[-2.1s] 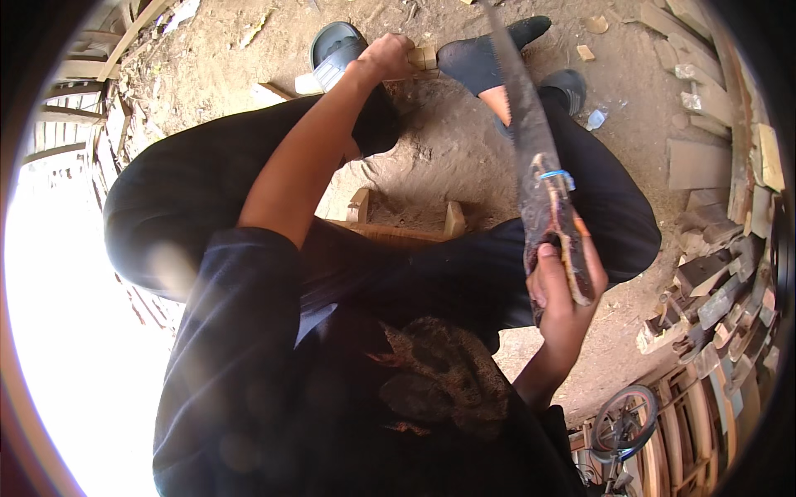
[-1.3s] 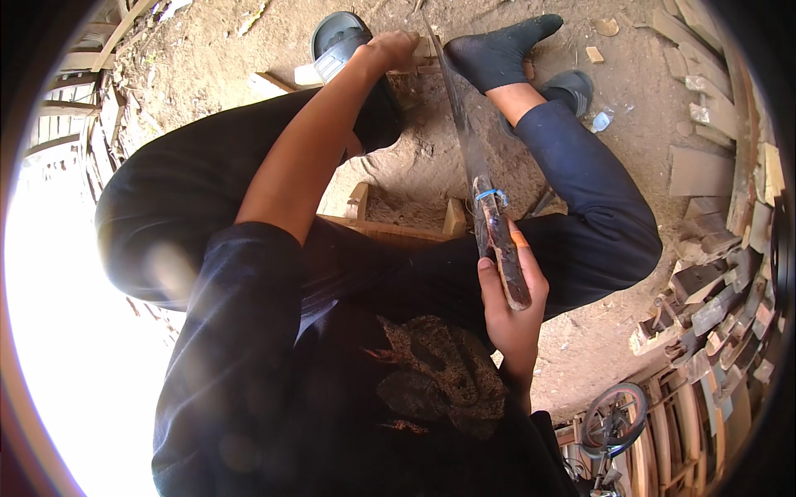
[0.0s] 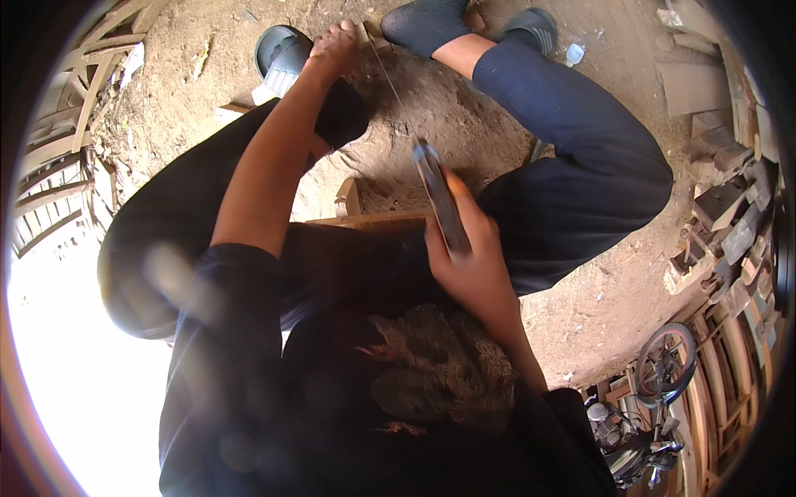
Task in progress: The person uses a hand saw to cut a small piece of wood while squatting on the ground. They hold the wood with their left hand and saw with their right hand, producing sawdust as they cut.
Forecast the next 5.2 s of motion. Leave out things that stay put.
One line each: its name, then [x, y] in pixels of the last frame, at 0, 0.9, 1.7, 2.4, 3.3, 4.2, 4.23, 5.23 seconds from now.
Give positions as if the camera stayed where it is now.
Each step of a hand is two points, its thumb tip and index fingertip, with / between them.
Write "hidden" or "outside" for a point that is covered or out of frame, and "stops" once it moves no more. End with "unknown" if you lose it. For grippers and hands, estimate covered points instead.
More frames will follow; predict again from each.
hand saw with blue tie on handle: [415, 139] [420, 176] [418, 141] [428, 155] [441, 184] [426, 178] [428, 187] [437, 173]
left hand: [358, 50]/[342, 32] [359, 51]/[351, 33] [365, 55]/[353, 36] [383, 47]/[352, 32] [357, 49]/[343, 35] [350, 52]/[339, 38] [353, 55]/[339, 39] [366, 56]/[338, 33]
right hand: [433, 227]/[440, 172] [446, 264]/[458, 195] [448, 217]/[449, 171] [458, 237]/[465, 191] [457, 269]/[466, 218] [431, 240]/[439, 192] [436, 251]/[445, 201] [441, 247]/[451, 193]

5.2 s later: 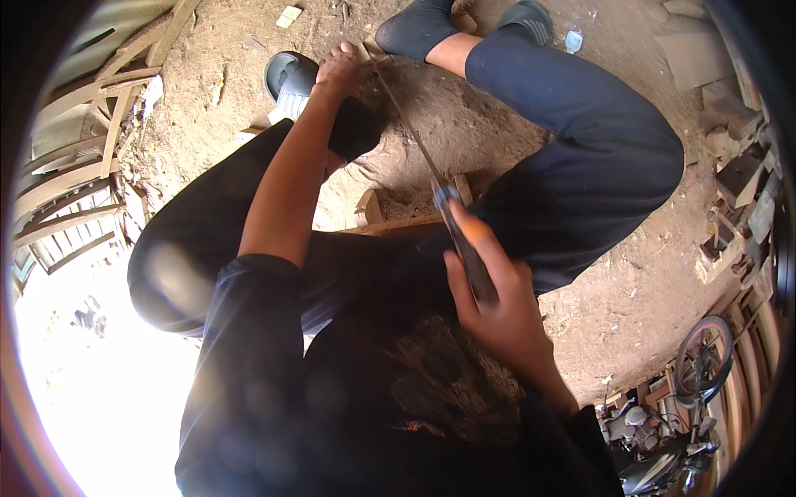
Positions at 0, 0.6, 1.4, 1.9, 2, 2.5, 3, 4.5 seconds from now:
hand saw with blue tie on handle: [433, 171] [421, 154] [429, 189] [418, 167] [436, 179] [434, 173] [429, 162] [414, 145]
small piece of light wood: [362, 53] [370, 52] [378, 48] [379, 51] [380, 50] [376, 49] [376, 52] [369, 44]
left hand: [372, 71]/[342, 51] [369, 64]/[348, 53] [369, 69]/[356, 52] [370, 72]/[355, 54] [370, 69]/[357, 54] [371, 62]/[356, 47] [385, 67]/[353, 42] [386, 61]/[357, 56]
right hand: [444, 244]/[448, 190] [437, 235]/[441, 175] [463, 274]/[463, 222] [458, 250]/[458, 196] [469, 264]/[471, 208] [468, 265]/[470, 207] [462, 247]/[464, 195] [454, 241]/[454, 185]

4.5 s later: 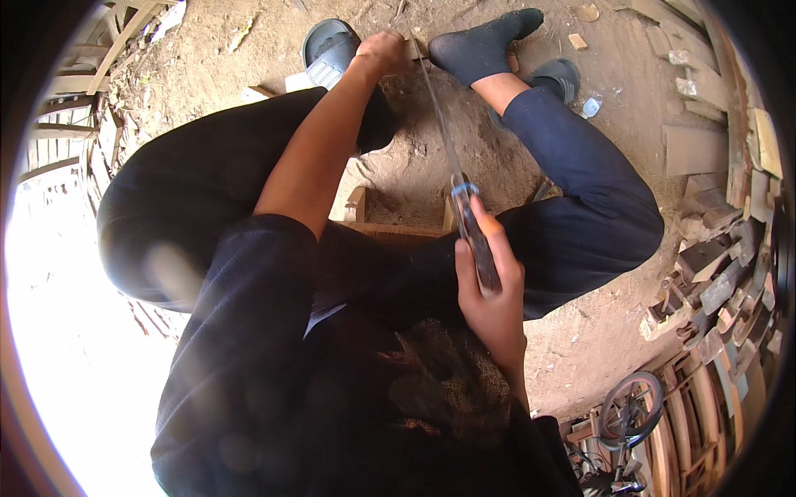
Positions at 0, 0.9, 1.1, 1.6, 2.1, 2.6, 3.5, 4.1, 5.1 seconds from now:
hand saw with blue tie on handle: [454, 165] [465, 196] [461, 166] [471, 201] [456, 162] [468, 212] [454, 173] [459, 170] [471, 197]
small piece of light wood: [412, 48] [405, 54] [402, 52] [405, 52] [404, 52] [403, 55] [398, 52] [395, 52] [406, 53]
left hand: [422, 71]/[394, 55] [412, 66]/[390, 54] [411, 65]/[387, 51] [410, 63]/[387, 52] [405, 63]/[386, 54] [408, 66]/[385, 51] stops
right hand: [464, 263]/[479, 213] [467, 276]/[482, 237] [458, 245]/[473, 208] [470, 285]/[486, 248] [457, 250]/[471, 214] [464, 288]/[483, 250] [445, 246]/[462, 209] [450, 243]/[472, 202] [469, 284]/[493, 232]

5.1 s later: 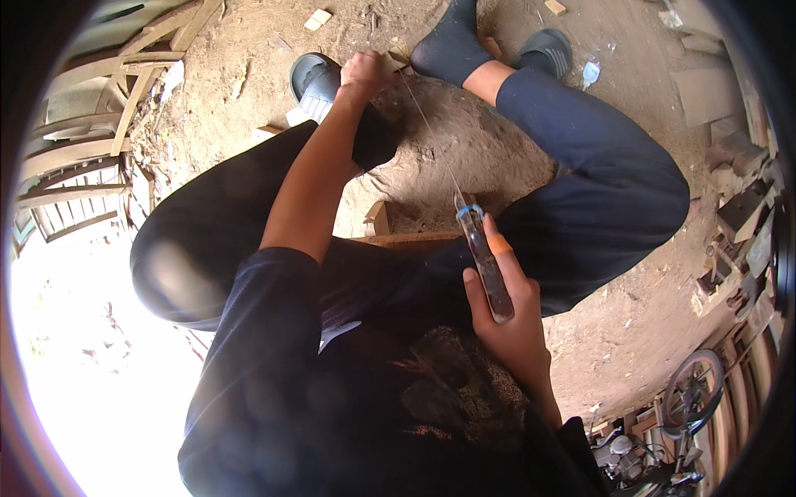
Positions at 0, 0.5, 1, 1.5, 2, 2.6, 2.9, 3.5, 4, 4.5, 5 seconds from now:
hand saw with blue tie on handle: [458, 190] [458, 203] [447, 163] [455, 196] [450, 197] [452, 195] [447, 175] [452, 164] [449, 162] [455, 158] [457, 157]
right hand: [471, 279]/[488, 221] [473, 287]/[489, 230] [464, 256]/[480, 195] [470, 279]/[489, 219] [473, 291]/[491, 229] [478, 291]/[496, 228] [477, 272]/[490, 214] [481, 250]/[492, 192] [476, 247]/[487, 186] [491, 243]/[501, 182] [490, 246]/[502, 183]

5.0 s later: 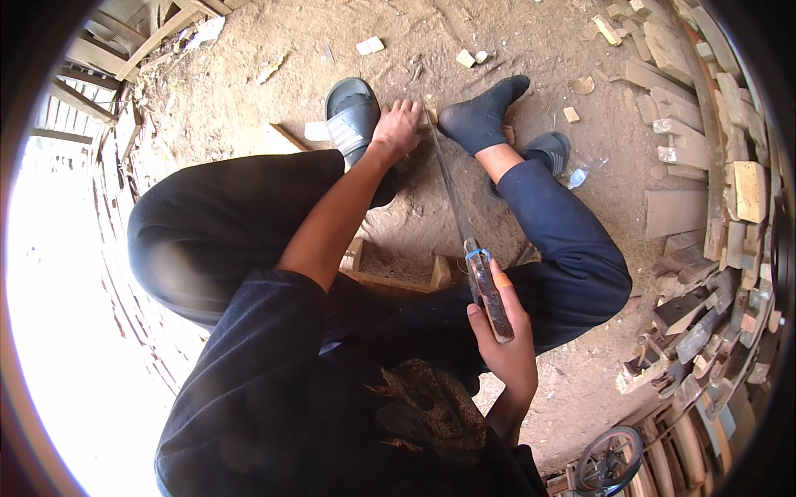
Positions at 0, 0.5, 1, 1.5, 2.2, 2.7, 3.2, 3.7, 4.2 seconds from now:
hand saw with blue tie on handle: [465, 229] [458, 236] [464, 259] [457, 237] [456, 248] [454, 256] [457, 257] [459, 246] [462, 258]
left hand: [426, 133]/[413, 112] [420, 137]/[417, 114] [424, 134]/[411, 116] [425, 136]/[411, 121] [426, 132]/[410, 115] [418, 131]/[412, 111] [409, 127]/[408, 117] [409, 127]/[411, 112] [404, 142]/[406, 113]
right hand: [472, 307]/[494, 259] [458, 314]/[484, 267] [468, 345]/[493, 300] [459, 323]/[476, 285] [462, 332]/[475, 294] [458, 338]/[475, 298] [463, 343]/[479, 304] [465, 331]/[483, 289] [462, 335]/[488, 288]

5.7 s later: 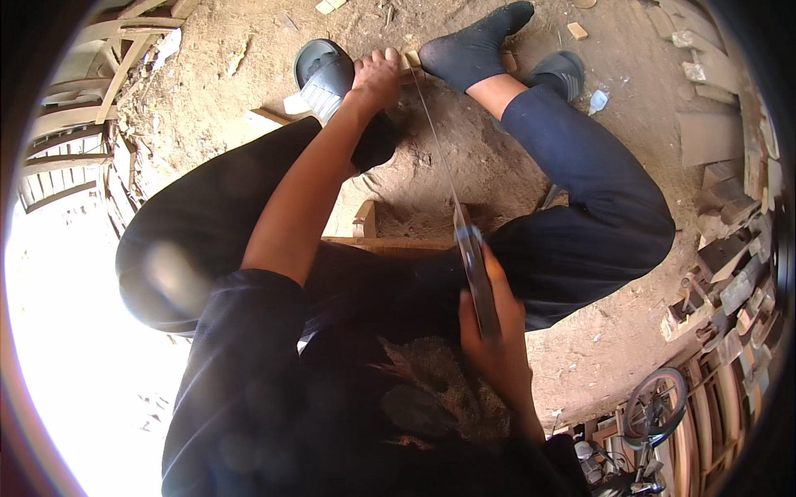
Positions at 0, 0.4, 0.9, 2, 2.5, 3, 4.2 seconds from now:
hand saw with blue tie on handle: [458, 207] [457, 179] [467, 231] [459, 174] [449, 185] [463, 214] [459, 170]
right hand: [472, 307]/[489, 253] [471, 283]/[485, 232] [473, 313]/[491, 260] [469, 251]/[478, 208] [467, 283]/[486, 223] [475, 295]/[488, 243] [463, 256]/[480, 199]

